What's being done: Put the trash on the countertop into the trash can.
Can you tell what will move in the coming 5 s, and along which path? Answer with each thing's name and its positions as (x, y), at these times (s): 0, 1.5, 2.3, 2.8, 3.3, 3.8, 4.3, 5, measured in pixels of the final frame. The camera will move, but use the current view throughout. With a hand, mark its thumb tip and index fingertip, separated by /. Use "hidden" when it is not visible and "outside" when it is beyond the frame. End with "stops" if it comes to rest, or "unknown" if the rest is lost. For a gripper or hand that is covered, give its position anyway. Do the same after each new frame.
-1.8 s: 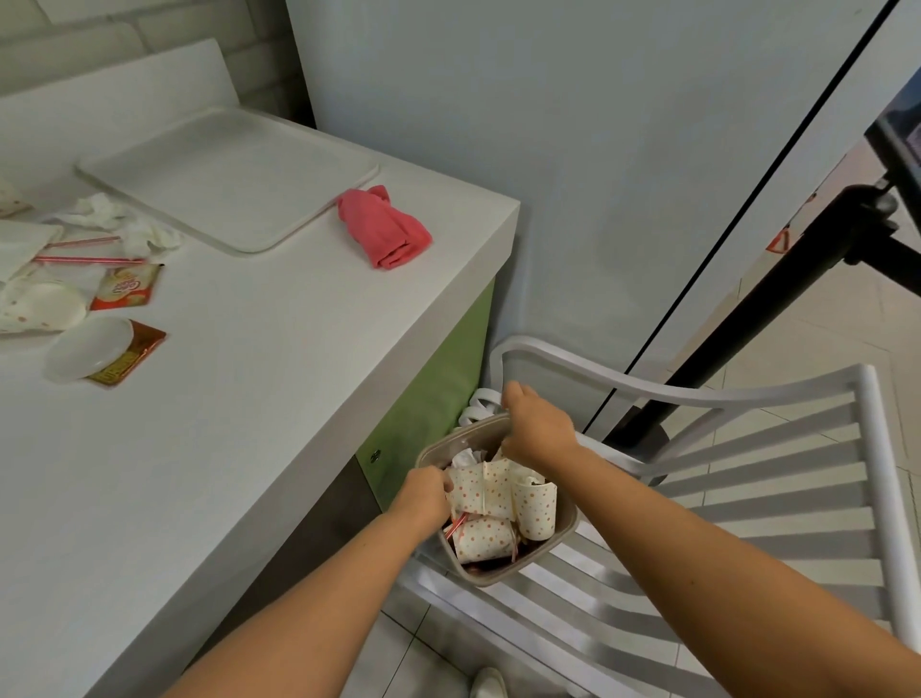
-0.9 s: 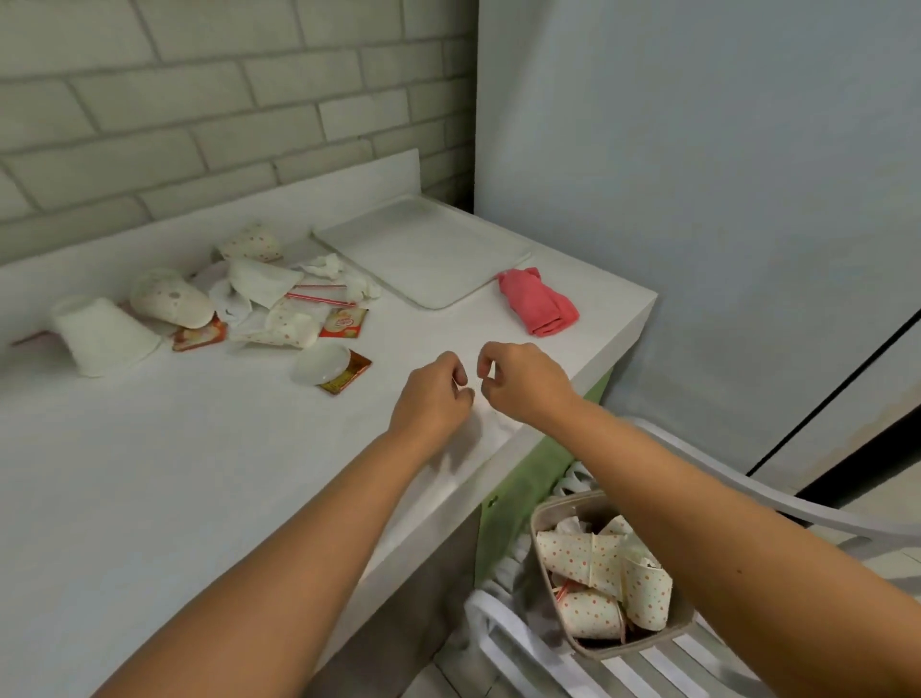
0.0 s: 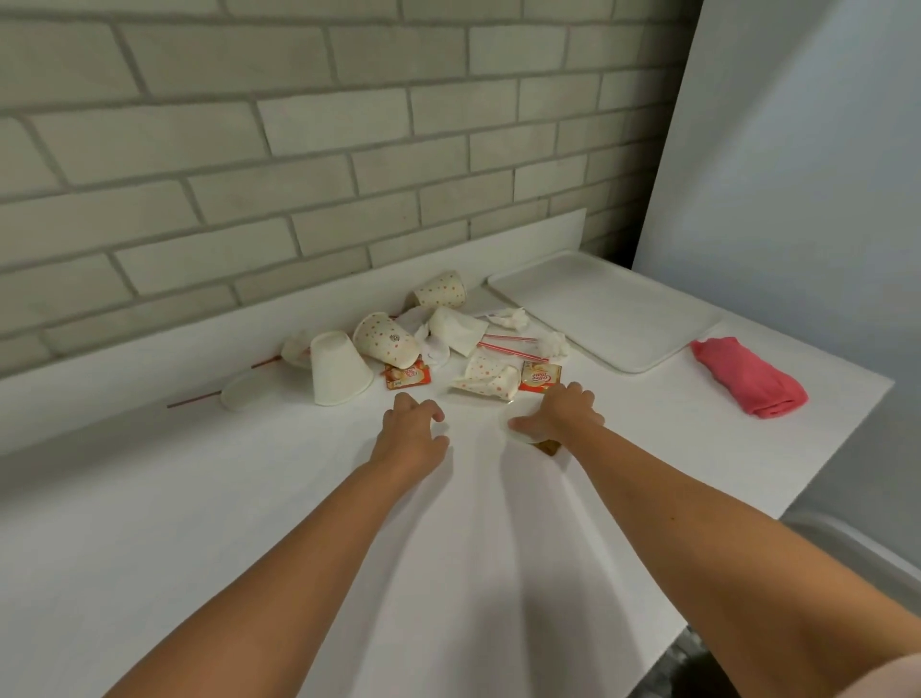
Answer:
plastic lid with brown sachet: (535, 435) (758, 508) outside outside outside hidden hidden hidden
crushed dotted paper cup: (489, 380) (617, 373) (895, 515) (882, 605) (881, 691) outside outside outside
left hand: (443, 430)/(439, 413) (593, 387)/(589, 375) (870, 526)/(854, 511) (878, 585)/(877, 595) (890, 652)/(901, 662) (851, 629)/(835, 603) (867, 577)/(865, 572) (499, 447)/(501, 446)
right hand: (506, 419)/(555, 397) (743, 480)/(748, 481) (849, 655)/(840, 647) (916, 610)/(873, 555) outside/(851, 650) outside/(830, 690) (843, 682)/(845, 670) (577, 495)/(588, 484)

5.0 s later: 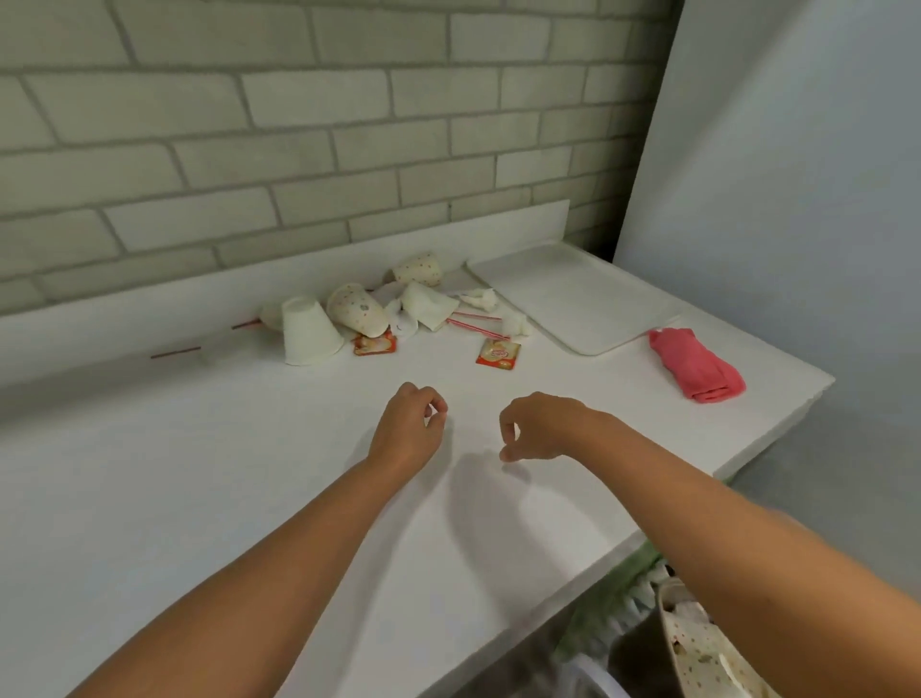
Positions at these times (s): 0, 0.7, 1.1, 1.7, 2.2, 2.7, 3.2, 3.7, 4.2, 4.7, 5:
plain white paper cup: (308, 331) (308, 331) (307, 342) (252, 336) (257, 350) (242, 339) (222, 357) (245, 350) (289, 344) (448, 376) (628, 423)
dotted paper cup: (357, 309) (357, 309) (357, 309) (357, 309) (343, 310) (291, 338) (270, 367) (295, 366) (339, 373) (490, 417) (659, 476)
orange creamer sachet: (376, 344) (376, 344) (376, 344) (376, 344) (376, 344) (371, 351) (366, 359) (361, 367) (443, 408) (549, 461) (727, 487)
left hand: (437, 406)/(441, 407) (236, 382)/(243, 381) (238, 370)/(242, 370) (227, 308)/(247, 313) (228, 322)/(221, 326) (237, 307)/(225, 304) (249, 345)/(226, 330) (273, 339)/(251, 325) (321, 346)/(297, 326) (482, 381)/(454, 353) (664, 442)/(622, 396)
right hand: (500, 451)/(515, 444) (310, 361)/(313, 341) (289, 339)/(275, 286) (225, 291)/(244, 305) (345, 335)/(352, 285) (298, 361)/(284, 315) (299, 328)/(310, 313) (350, 382)/(372, 372) (419, 402)/(416, 385) (537, 467)/(539, 464) (715, 489)/(717, 465)

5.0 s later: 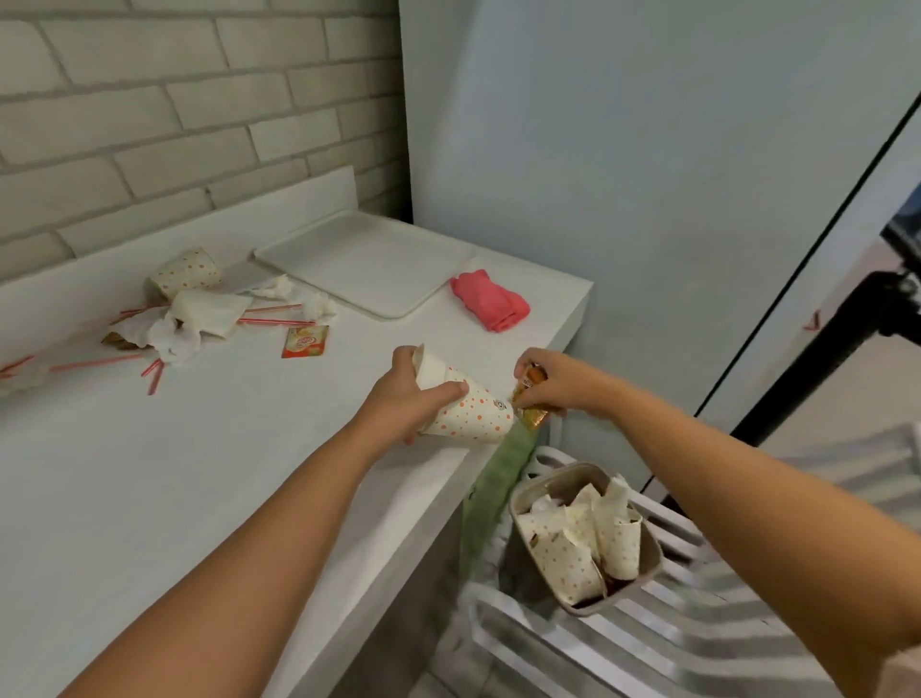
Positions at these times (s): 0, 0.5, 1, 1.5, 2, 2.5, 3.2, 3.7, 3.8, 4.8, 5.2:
plain white paper cup: (427, 371) (536, 412) (587, 444) (585, 452) (592, 470) (607, 467) (624, 458) hidden hidden hidden hidden
dotted paper cup: (472, 409) (546, 458) (572, 491) (569, 487) (580, 498) (579, 489) (578, 495) (578, 495) hidden hidden hidden
orange creamer sachet: (531, 397) (550, 527) hidden hidden hidden hidden hidden hidden hidden hidden hidden
crumpled tissue with pink straw: (20, 377) (20, 377) (20, 377) (20, 377) (20, 377) (20, 377) (20, 377) (20, 377) (20, 377) (20, 377) outside
left hand: (460, 379)/(422, 348) (550, 445)/(518, 387) (599, 477)/(568, 401) (574, 515)/(549, 425) (552, 501)/(531, 429) (569, 488)/(553, 428) (525, 408)/(527, 412) (280, 398)/(287, 405) (216, 410)/(225, 417) outside outside
right hand: (516, 403)/(515, 382) (545, 497)/(547, 475) (584, 443)/(563, 430) (614, 451)/(595, 440) (615, 470)/(612, 473) (633, 483)/(636, 485) (553, 353)/(565, 360) (360, 372)/(372, 375) (312, 382)/(326, 384) (23, 398)/(18, 385) (6, 392)/outside

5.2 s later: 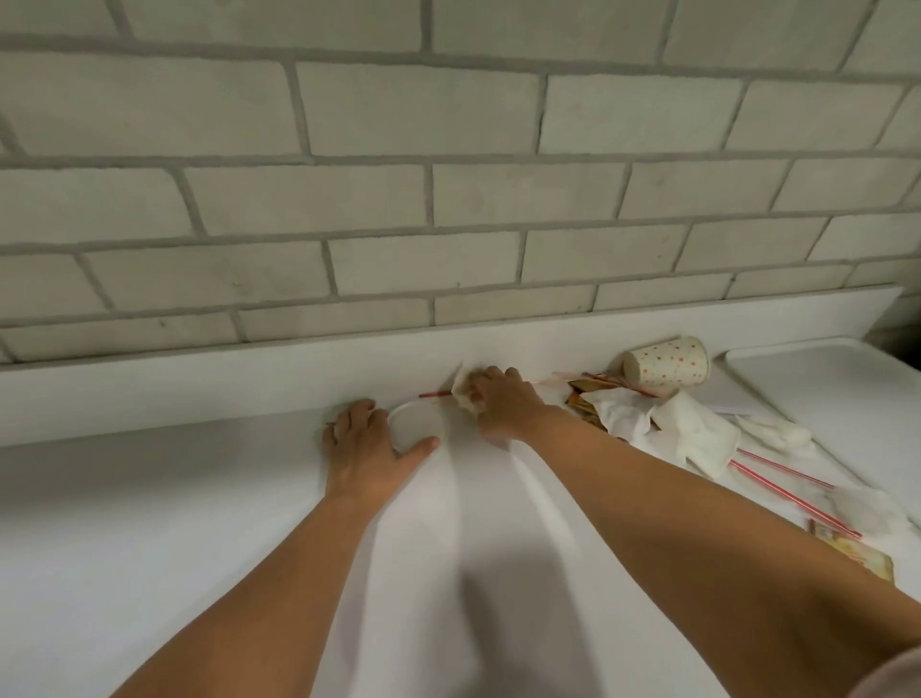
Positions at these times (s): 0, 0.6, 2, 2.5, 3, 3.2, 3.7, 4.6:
translucent plastic lid: (414, 425) (393, 423) (358, 411) (342, 403) (277, 397) (248, 398) (277, 400) (296, 398)
crumpled tissue with pink straw: (468, 386) (459, 415) (369, 445) (354, 440) (294, 437) (266, 439) (290, 445) (308, 443)
thin red straw: (381, 438) (381, 438) (381, 438) (381, 438) (381, 438) (349, 441) (357, 417) (390, 439)
thin pink straws: (578, 438) (578, 438) (578, 438) (518, 585) (357, 487) (360, 462) hidden hidden
left hand: (433, 437)/(387, 413) (392, 433)/(366, 434) (321, 402)/(353, 409) (299, 388)/(336, 395) (229, 382)/(271, 389) (201, 384)/(242, 391) (233, 385)/(274, 398) (255, 381)/(297, 395)
right hand: (487, 419)/(475, 383) (480, 426)/(460, 409) (524, 468)/(526, 454) (506, 541)/(510, 540) (405, 462)/(388, 463) (401, 453)/(376, 438) (419, 439)/(385, 433) (444, 486)/(433, 435)

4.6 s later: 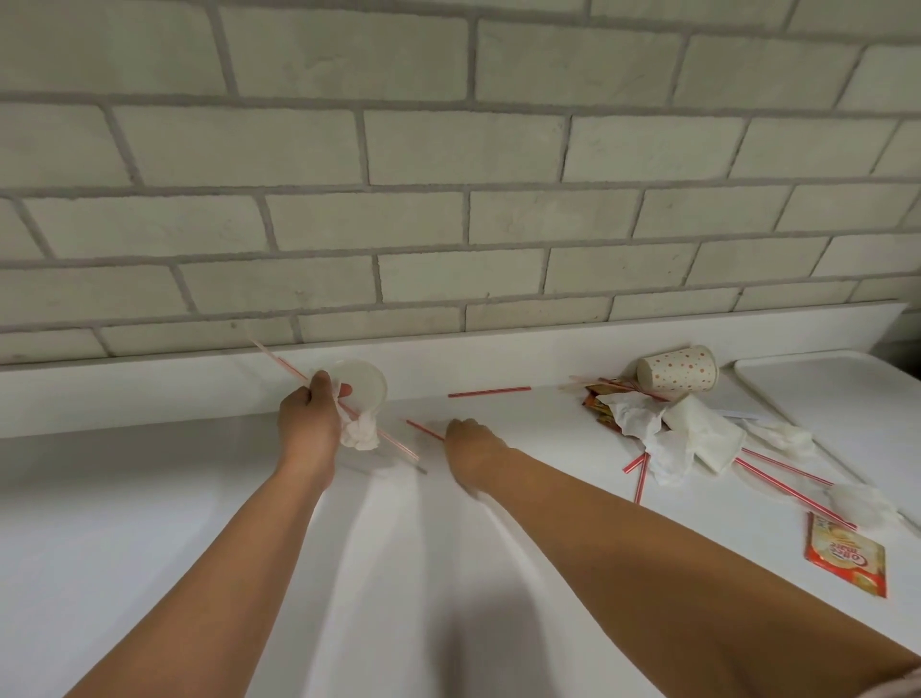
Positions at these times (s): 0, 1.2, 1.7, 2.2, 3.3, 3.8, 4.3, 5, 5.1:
translucent plastic lid: (358, 387) (600, 430) outside outside outside outside outside stops
crumpled tissue with pink straw: (358, 430) (598, 482) outside outside outside outside outside outside outside
thin red straw: (427, 430) (755, 487) outside outside hidden hidden hidden hidden hidden
thin pink straws: hidden (715, 527) outside outside hidden hidden hidden hidden hidden
left hand: (318, 374)/(352, 387) (550, 387)/(582, 418) outside outside outside outside outside outside outside
right hand: (474, 475)/(464, 429) (712, 504)/(693, 526) outside outside outside outside outside outside outside

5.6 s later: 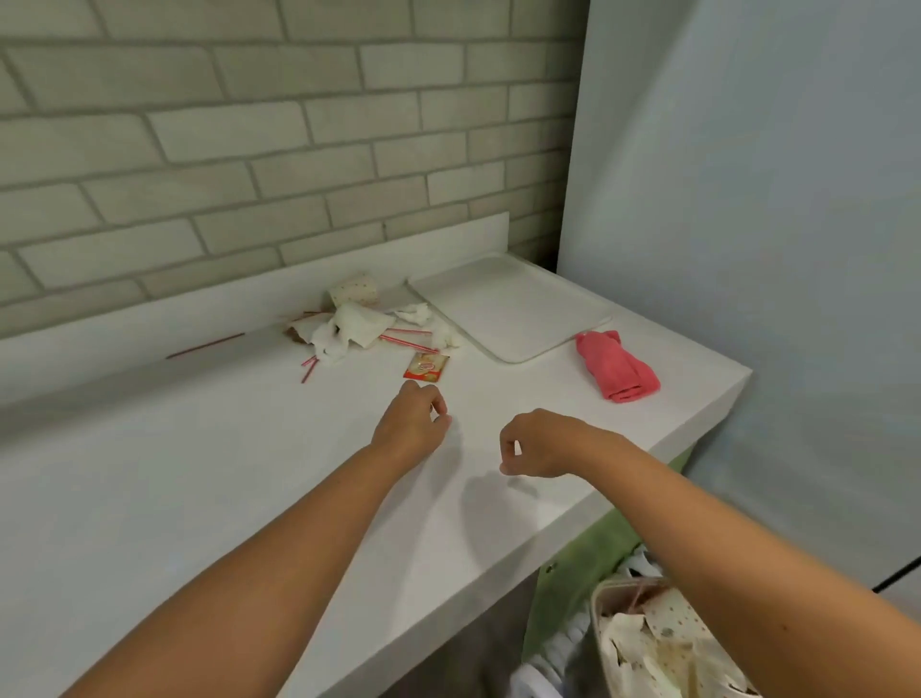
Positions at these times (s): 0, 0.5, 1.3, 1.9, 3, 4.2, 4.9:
orange creamer sachet: (426, 366) (426, 366) (397, 379) (337, 364) (335, 359) (317, 344) (336, 347)
red striped straws: (407, 343) (407, 343) (407, 343) (392, 339) (335, 356) (311, 355) (324, 358)
plastic lid with crumpled tissue: (413, 314) (413, 314) (413, 314) (413, 314) (413, 314) (401, 314) (418, 336)
left hand: (446, 410)/(441, 410) (301, 376)/(301, 375) (357, 357)/(356, 358) (343, 349)/(344, 351) (318, 328)/(337, 336) (303, 321)/(320, 334) (326, 322)/(335, 321)
right hand: (500, 461)/(508, 460) (373, 406)/(382, 411) (395, 381)/(406, 381) (389, 344)/(400, 327) (329, 346)/(318, 345) (385, 305)/(408, 291) (405, 336)/(424, 321)

